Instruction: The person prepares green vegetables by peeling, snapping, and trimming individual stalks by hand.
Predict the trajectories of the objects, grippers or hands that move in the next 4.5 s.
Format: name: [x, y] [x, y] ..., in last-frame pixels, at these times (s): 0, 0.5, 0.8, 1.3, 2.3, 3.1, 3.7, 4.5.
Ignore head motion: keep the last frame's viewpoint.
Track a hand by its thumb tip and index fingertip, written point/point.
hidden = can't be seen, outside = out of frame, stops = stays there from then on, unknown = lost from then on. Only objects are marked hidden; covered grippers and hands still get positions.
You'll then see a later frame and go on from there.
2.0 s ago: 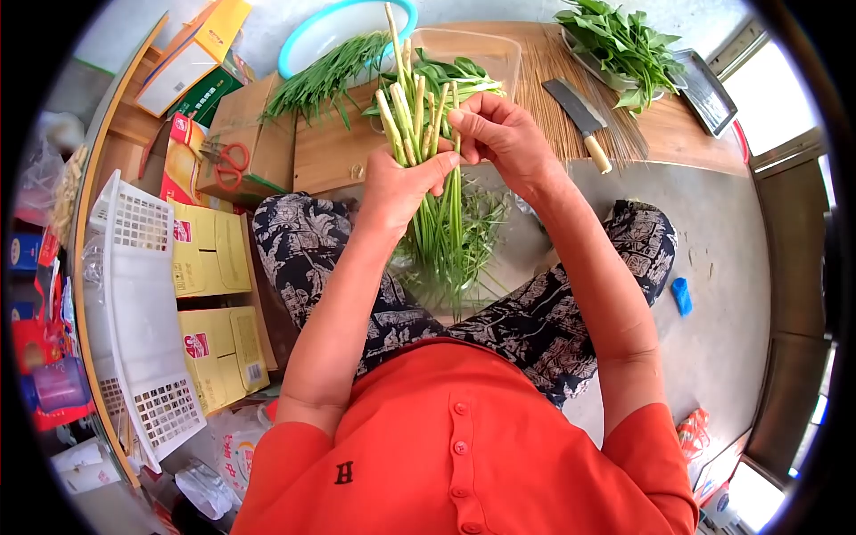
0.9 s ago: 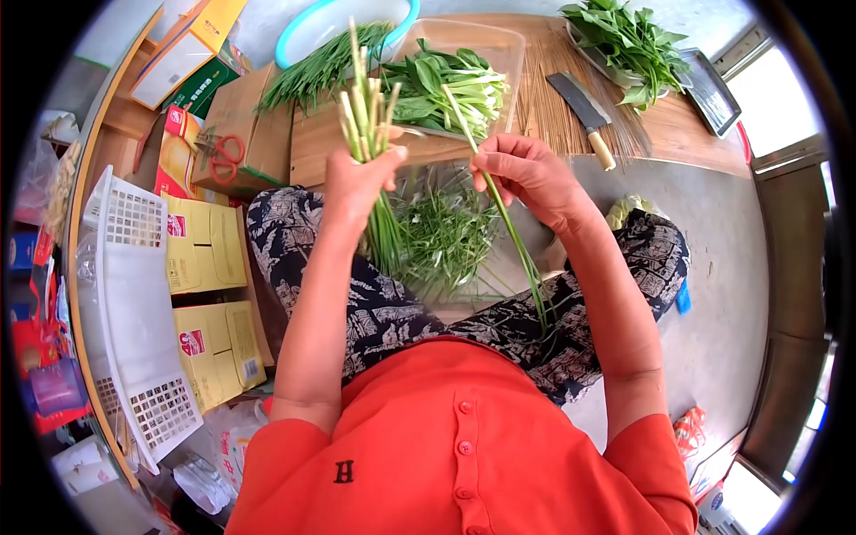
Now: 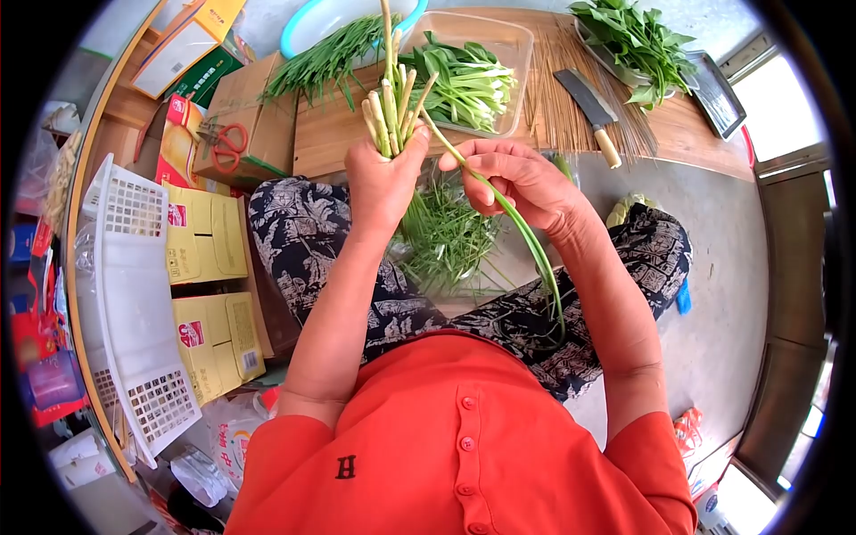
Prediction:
bunch of green stalks: [395, 158] [359, 153] [376, 163] [414, 171] [440, 164] [404, 152] [400, 153] [341, 148]
single green stalk: [508, 207] [510, 214] [512, 167] [498, 138] [527, 150] [500, 163] [503, 167] [517, 161]
single green stalk: hidden hidden hidden hidden [483, 160] [467, 169] [497, 187] [501, 188]
left hand: [425, 131]/[422, 131] [377, 113]/[375, 113] [403, 135]/[404, 133] [446, 151]/[445, 151] [481, 151]/[476, 145] [438, 117]/[438, 112] [439, 123]/[437, 124] [356, 100]/[355, 99]
right hand: [472, 158]/[447, 165] [481, 181]/[466, 186] [494, 134]/[487, 141] [455, 116]/[460, 126] [491, 94]/[493, 110] [464, 136]/[458, 146] [475, 136]/[463, 155] [477, 143]/[473, 155]

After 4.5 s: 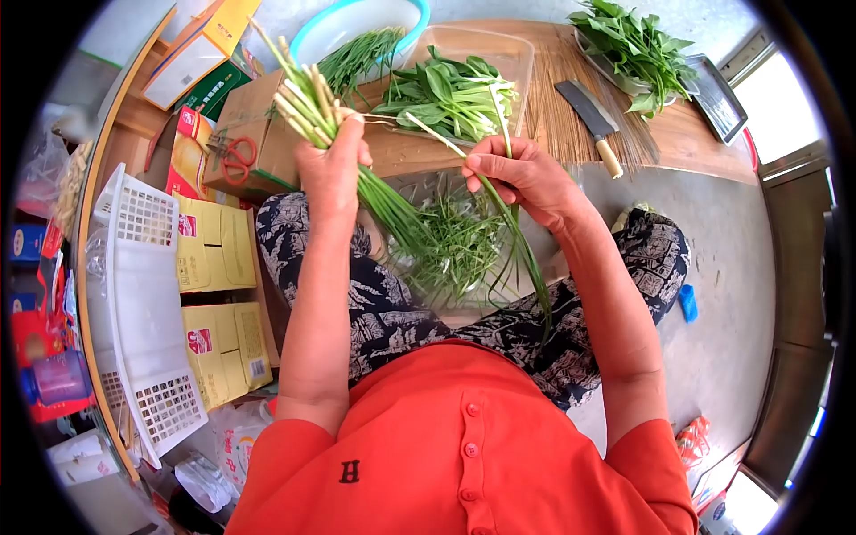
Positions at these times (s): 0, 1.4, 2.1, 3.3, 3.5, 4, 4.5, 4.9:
bunch of green stalks: [345, 163] [383, 169] [377, 175] [396, 176] [378, 172] [396, 177] [400, 174] [381, 171]
single green stalk: [512, 174] [495, 165] stops
single green stalk: [498, 201] [470, 191] [482, 194] [471, 195] [475, 197] [474, 200] stops
left hand: [358, 117]/[357, 116] [404, 133]/[397, 131] [412, 144]/[402, 136] [429, 146]/[426, 149] [405, 134]/[402, 136] [437, 149]/[426, 148] [435, 141]/[432, 140] [412, 131]/[410, 131]
right hand: [474, 158]/[471, 169] [453, 167]/[460, 175] [465, 163]/[466, 175] [457, 171]/[457, 176] [459, 166]/[460, 173] [468, 153]/[467, 160] [455, 168]/[458, 173] [456, 169]/[456, 172]

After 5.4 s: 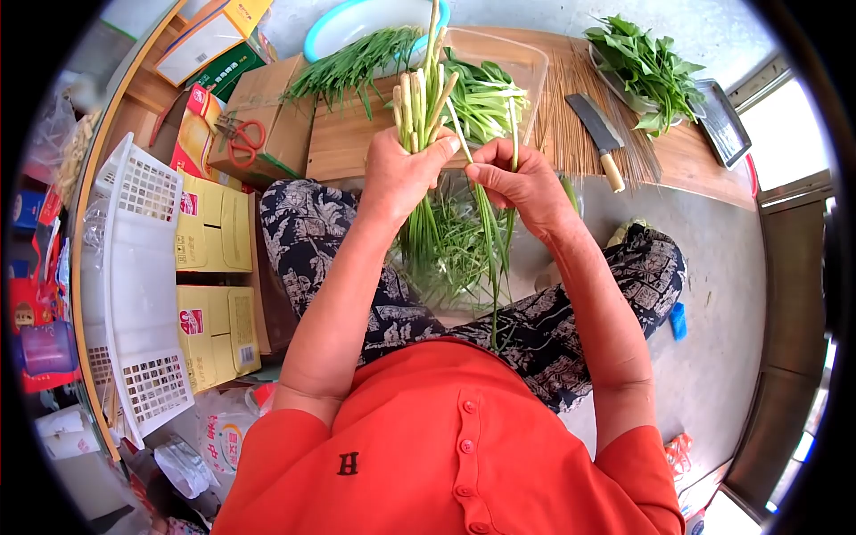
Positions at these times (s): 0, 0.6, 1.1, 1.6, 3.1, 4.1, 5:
bunch of green stalks: [417, 167] [357, 146] [418, 168] [402, 166] [403, 161] [400, 173] [380, 171]
single green stalk: [480, 198] [491, 199] [477, 197] [504, 185] [505, 163] [533, 165] [510, 155]
single green stalk: hidden hidden hidden hidden [452, 163] [487, 166] [457, 161]
left hand: [453, 140]/[452, 142] [378, 105]/[372, 105] [460, 142]/[451, 137] [438, 138]/[435, 139] [440, 123]/[434, 123] [437, 152]/[431, 154] [409, 136]/[408, 140]
right hand: [471, 170]/[475, 171] [481, 164]/[479, 171] [473, 168]/[474, 168] [489, 150]/[480, 157] [465, 163]/[470, 167] [491, 154]/[489, 164] [459, 155]/[462, 159]

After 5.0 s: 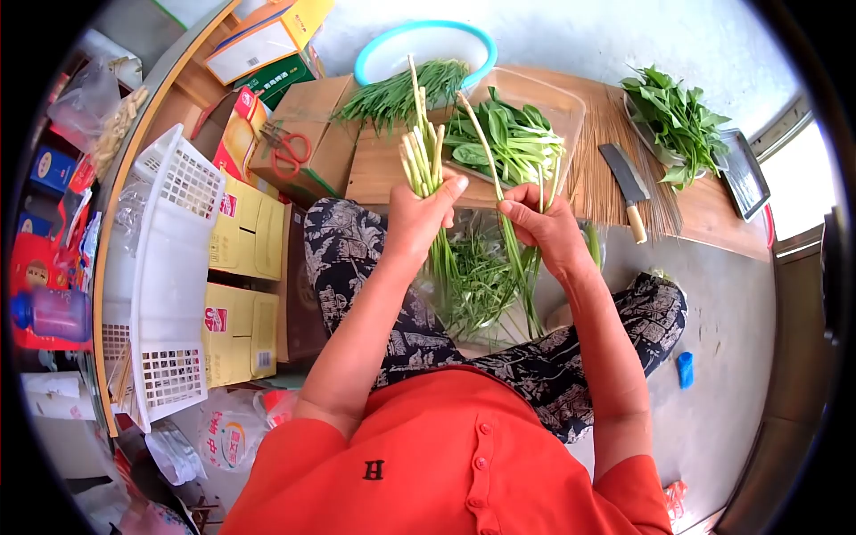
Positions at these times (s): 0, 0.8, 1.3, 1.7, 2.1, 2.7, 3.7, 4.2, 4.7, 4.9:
bunch of green stalks: [431, 207] [455, 213] [454, 214] [443, 211] [419, 187] [456, 219] [391, 190] [433, 209] [465, 208] [465, 209]
single green stalk: [540, 214] [534, 221] [534, 223] [536, 222] [536, 228] [545, 227] [581, 233] [583, 226] [555, 232] [554, 232]
single green stalk: [550, 207] [543, 215] [543, 216] [544, 218] [544, 223] [552, 223] [588, 229] [591, 223] [561, 228] [561, 227]
single green stalk: [502, 207] [497, 220] [502, 224] [502, 221] [499, 223] [505, 217] [549, 227] [552, 224] [522, 225] [522, 226]
left hand: [462, 179]/[459, 182] [492, 195]/[488, 195] [487, 194]/[487, 200] [481, 186]/[480, 182] [442, 142]/[448, 141] [498, 197]/[496, 193] [414, 159]/[412, 157] [470, 198]/[465, 197] [506, 191]/[500, 187] [505, 190]/[500, 186]
right hand: [505, 202]/[506, 206] [500, 210]/[498, 219] [499, 211]/[491, 220] [501, 213]/[492, 224] [498, 222]/[494, 230] [508, 219]/[506, 224] [554, 225]/[544, 235] [553, 216]/[551, 221] [516, 227]/[527, 229] [513, 227]/[527, 230]

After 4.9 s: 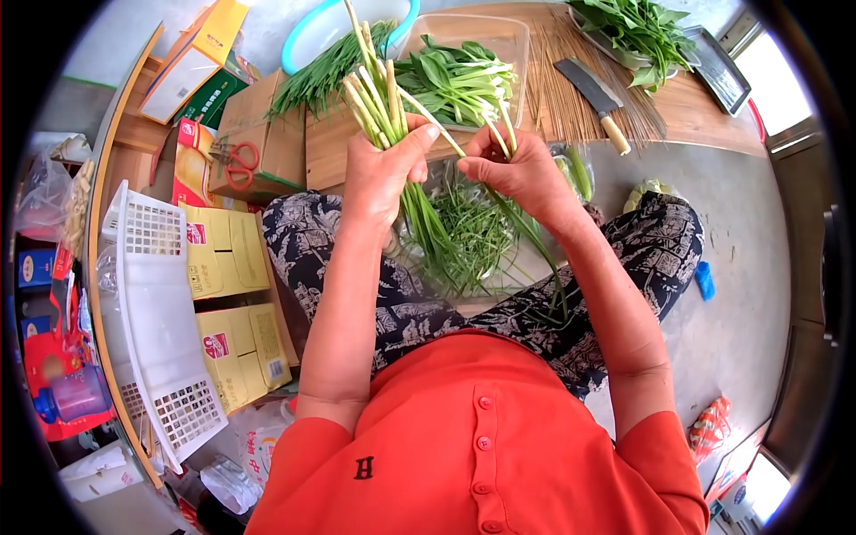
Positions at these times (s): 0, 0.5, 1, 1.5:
bunch of green stalks: [397, 163] [397, 167] [378, 163] [324, 148]
single green stalk: [468, 163] [460, 158] [458, 169] [443, 170]
left hand: [434, 130]/[430, 127] [432, 132]/[434, 129] [400, 126]/[398, 123] [326, 106]/[324, 101]
right hand: [460, 168]/[478, 167] [462, 168]/[476, 160] [459, 173]/[464, 176] [463, 190]/[473, 193]

